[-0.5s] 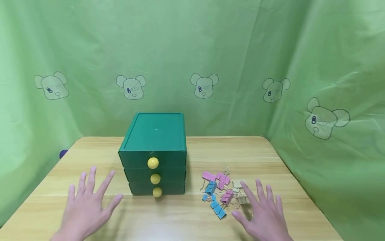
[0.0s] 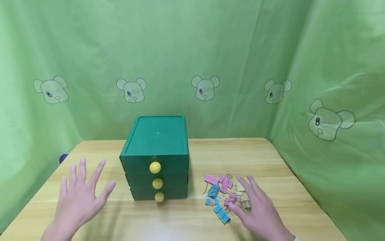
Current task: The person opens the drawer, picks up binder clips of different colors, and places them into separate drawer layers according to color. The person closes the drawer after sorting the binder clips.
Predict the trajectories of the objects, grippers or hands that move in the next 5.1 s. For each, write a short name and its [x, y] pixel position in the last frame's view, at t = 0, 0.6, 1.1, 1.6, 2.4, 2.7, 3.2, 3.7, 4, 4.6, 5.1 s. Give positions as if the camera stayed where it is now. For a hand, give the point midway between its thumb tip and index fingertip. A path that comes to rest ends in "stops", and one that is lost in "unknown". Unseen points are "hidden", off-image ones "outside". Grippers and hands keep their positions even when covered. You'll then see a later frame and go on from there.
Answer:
left hand: [120, 170] [116, 149] [131, 140] [138, 132] [145, 140] [145, 140] [146, 138] stops
right hand: [241, 188] [225, 179] [205, 180] [185, 176] [165, 172] [164, 171] [164, 172] [164, 172] stops

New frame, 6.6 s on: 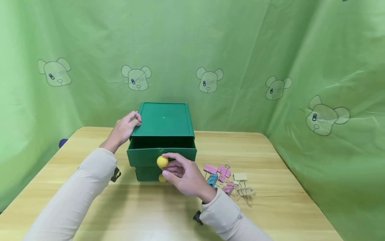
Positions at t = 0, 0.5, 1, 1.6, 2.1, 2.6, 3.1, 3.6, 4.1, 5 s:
right hand: [172, 164] [172, 163] [171, 167] [173, 168] [175, 166] [187, 170] [207, 162] [215, 155] [215, 156] [215, 169]

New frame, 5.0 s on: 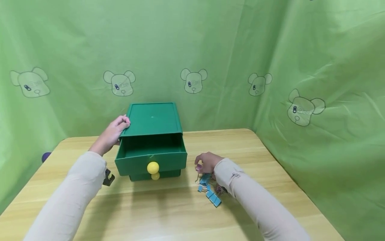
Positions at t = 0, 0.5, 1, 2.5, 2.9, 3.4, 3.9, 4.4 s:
large pink binder clip: [200, 169] [200, 169] [200, 170] [203, 170] [203, 170] [202, 166] [204, 164] [205, 162]
right hand: [206, 167] [208, 170] [209, 171] [210, 169] [211, 166] [210, 163] [212, 160] [213, 157]

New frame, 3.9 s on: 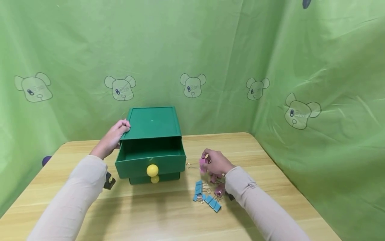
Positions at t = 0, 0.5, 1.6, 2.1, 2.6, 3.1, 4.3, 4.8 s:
large pink binder clip: [203, 166] [203, 163] [200, 154] [202, 150] [202, 145] [202, 141] [198, 134] [192, 136]
right hand: [211, 162] [212, 160] [209, 150] [210, 147] [211, 142] [211, 138] [208, 131] [202, 132]

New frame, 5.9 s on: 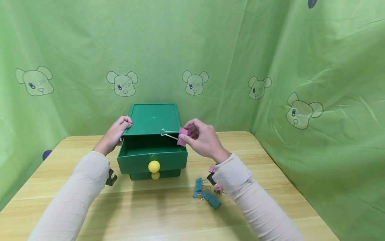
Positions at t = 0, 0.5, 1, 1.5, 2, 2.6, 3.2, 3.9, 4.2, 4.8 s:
large pink binder clip: [182, 137] [179, 138] [179, 140] [179, 141] [178, 142] [167, 150] stops
right hand: [193, 133] [190, 134] [189, 136] [188, 136] [189, 136] [194, 137] [204, 140] [212, 147] [216, 150] [223, 157]

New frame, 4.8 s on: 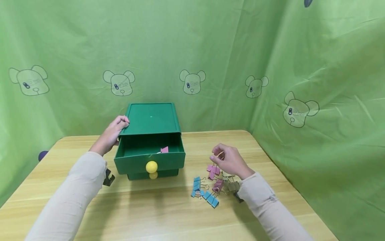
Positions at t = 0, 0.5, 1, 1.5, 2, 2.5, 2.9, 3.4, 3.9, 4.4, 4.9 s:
pink binder clip: [218, 185] [218, 185] [218, 185] [218, 185] [218, 185] [219, 184] [218, 182] [218, 177] [217, 173] [216, 169] [214, 165]
right hand: [221, 156] [224, 166] [227, 177] [226, 184] [226, 185] [227, 186] [227, 185] [226, 180] [227, 176] [226, 171] [224, 167]

